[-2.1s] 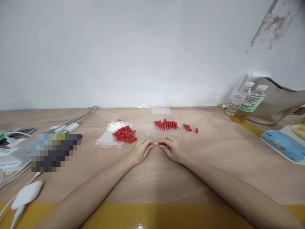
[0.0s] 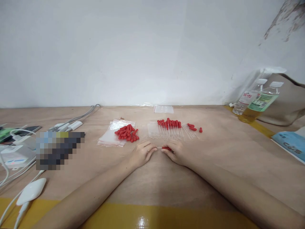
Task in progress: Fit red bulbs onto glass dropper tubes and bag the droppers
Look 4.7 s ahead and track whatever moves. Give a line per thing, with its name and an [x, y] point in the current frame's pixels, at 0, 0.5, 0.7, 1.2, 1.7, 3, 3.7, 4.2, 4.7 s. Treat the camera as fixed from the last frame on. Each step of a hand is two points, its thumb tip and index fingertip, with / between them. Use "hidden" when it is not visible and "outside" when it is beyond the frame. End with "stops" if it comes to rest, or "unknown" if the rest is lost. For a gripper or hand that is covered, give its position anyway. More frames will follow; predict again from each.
red rubber bulb: [165, 148] [139, 122] [139, 124] [139, 128] stops
clear glass dropper tube: [159, 148] [135, 127] [137, 129] [142, 135] stops
red rubber bulb: [201, 130] [205, 124] [204, 126] [203, 129] [202, 128] [201, 128] [189, 126] [169, 143] [168, 143]
left hand: [156, 150]/[158, 149] [134, 129]/[137, 127] [139, 131]/[142, 131] [137, 126]/[133, 127] [140, 128]/[135, 125] [137, 131]/[133, 131] unknown
right hand: [163, 151]/[163, 150] [200, 124]/[202, 123] [199, 127]/[203, 127] [200, 129]/[201, 128] [199, 129]/[202, 126] [199, 128]/[201, 125] [188, 127]/[185, 122] [169, 144]/[166, 143] [167, 145]/[163, 142]

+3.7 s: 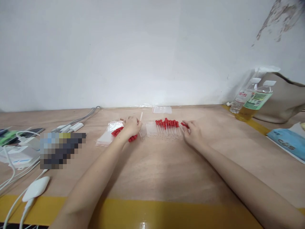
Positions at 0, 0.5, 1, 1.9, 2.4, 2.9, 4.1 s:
red rubber bulb: [184, 125] [165, 141] [164, 141] [164, 143] [163, 145] [151, 127] [141, 125]
clear glass dropper tube: hidden [157, 140] [157, 141] [157, 143] [157, 145] [145, 130] [141, 132]
right hand: [184, 126]/[182, 122] [165, 143]/[163, 142] [164, 144]/[160, 141] [163, 145]/[162, 144] [163, 148]/[162, 148] [174, 132]/[173, 129] [191, 131]/[191, 130]

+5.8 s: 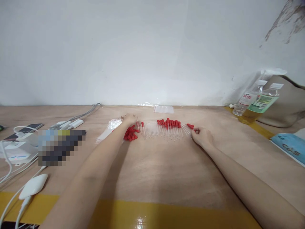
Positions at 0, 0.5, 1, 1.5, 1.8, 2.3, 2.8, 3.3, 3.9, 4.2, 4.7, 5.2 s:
red rubber bulb: [196, 131] [196, 128] [164, 142] [163, 144] [164, 146] [163, 151] [163, 151] [145, 122] [139, 124] hidden hidden hidden
clear glass dropper tube: [137, 121] [140, 126] [155, 143] [157, 144] [158, 146] [157, 151] [158, 151] [141, 127] hidden hidden hidden hidden
left hand: [137, 116]/[136, 119] [142, 127]/[145, 127] [153, 144]/[155, 144] [153, 147]/[157, 144] [154, 149]/[158, 146] [153, 153]/[159, 150] [155, 152]/[160, 151] [138, 133]/[143, 130] [143, 131]/[141, 133] [143, 130]/[141, 130] [145, 125]/[139, 128] [152, 141]/[151, 141]
right hand: [194, 132]/[193, 130] [190, 126]/[192, 124] [164, 144]/[165, 140] [164, 145]/[160, 145] [164, 148]/[160, 147] [163, 153]/[158, 151] [162, 152]/[158, 152] [179, 135]/[177, 131] [182, 133]/[180, 130] [188, 130]/[186, 128] [194, 127]/[195, 127] [192, 127]/[192, 127]

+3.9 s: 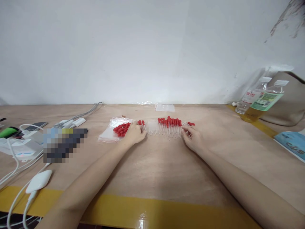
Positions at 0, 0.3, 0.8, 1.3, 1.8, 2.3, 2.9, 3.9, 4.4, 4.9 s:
red rubber bulb: [191, 124] [191, 124] [191, 125] [190, 123] [183, 125] [165, 138] [165, 139] [166, 144] [167, 141] [165, 144]
clear glass dropper tube: hidden hidden hidden [151, 137] [155, 138] [158, 139] [160, 139] [162, 144] [161, 143] [161, 146]
red rubber bulb: hidden hidden hidden [196, 126] [184, 133] [171, 140] hidden hidden hidden hidden
left hand: [144, 130]/[142, 131] [143, 128]/[142, 128] [145, 124]/[140, 126] [152, 139]/[151, 139] [152, 140]/[154, 138] [154, 141]/[156, 139] [156, 143]/[160, 139] [157, 145]/[163, 143] [158, 144]/[159, 143] [159, 146]/[160, 147]
right hand: [183, 131]/[181, 128] [189, 128]/[187, 126] [195, 125]/[196, 125] [193, 126]/[193, 125] [186, 129]/[183, 126] [170, 141]/[167, 139] [169, 142]/[164, 139] [168, 146]/[165, 145] [167, 144]/[165, 144] [165, 147]/[163, 147]

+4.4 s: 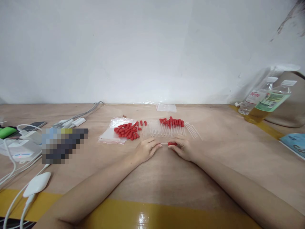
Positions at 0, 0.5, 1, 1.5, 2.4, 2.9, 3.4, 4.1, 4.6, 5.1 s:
red rubber bulb: [171, 144] [169, 147] [147, 121] [140, 121] hidden hidden hidden hidden hidden hidden
clear glass dropper tube: [163, 144] [164, 147] [141, 124] hidden hidden hidden hidden hidden hidden hidden
red rubber bulb: hidden hidden [174, 147] [174, 147] [173, 145] [176, 139] [175, 142] [173, 143] [172, 145] [171, 143]
left hand: [160, 146]/[161, 144] [162, 148]/[162, 148] [140, 127]/[143, 125] [144, 127]/[143, 128] [146, 123]/[141, 124] [156, 141]/[157, 142] [157, 142]/[160, 142] [155, 144]/[166, 142] stops
right hand: [170, 146]/[168, 145] [168, 149]/[166, 148] [177, 140]/[175, 133] [177, 140]/[175, 136] [174, 142]/[174, 144] [176, 140]/[174, 139] [173, 144]/[169, 141] [173, 145]/[169, 144] [171, 148]/[168, 147] [170, 145]/[166, 143]

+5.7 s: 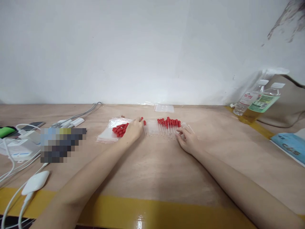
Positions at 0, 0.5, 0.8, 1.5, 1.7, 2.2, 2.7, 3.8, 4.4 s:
clear glass dropper tube: hidden hidden hidden [154, 131] [168, 139] [180, 130] [180, 129] [168, 138] [163, 143]
left hand: [141, 124]/[141, 126] [144, 128]/[143, 129] [144, 127]/[142, 127] [152, 130]/[150, 131] [166, 141]/[165, 142] [132, 129]/[133, 127] [141, 127]/[136, 127] [158, 140]/[157, 137] [160, 143]/[161, 143]
right hand: [178, 135]/[176, 131] [179, 134]/[177, 132] [178, 135]/[177, 133] [173, 135]/[172, 135] [169, 136]/[168, 140] [180, 130]/[179, 132] [179, 131]/[178, 132] [171, 139]/[167, 138] [168, 144]/[163, 143]

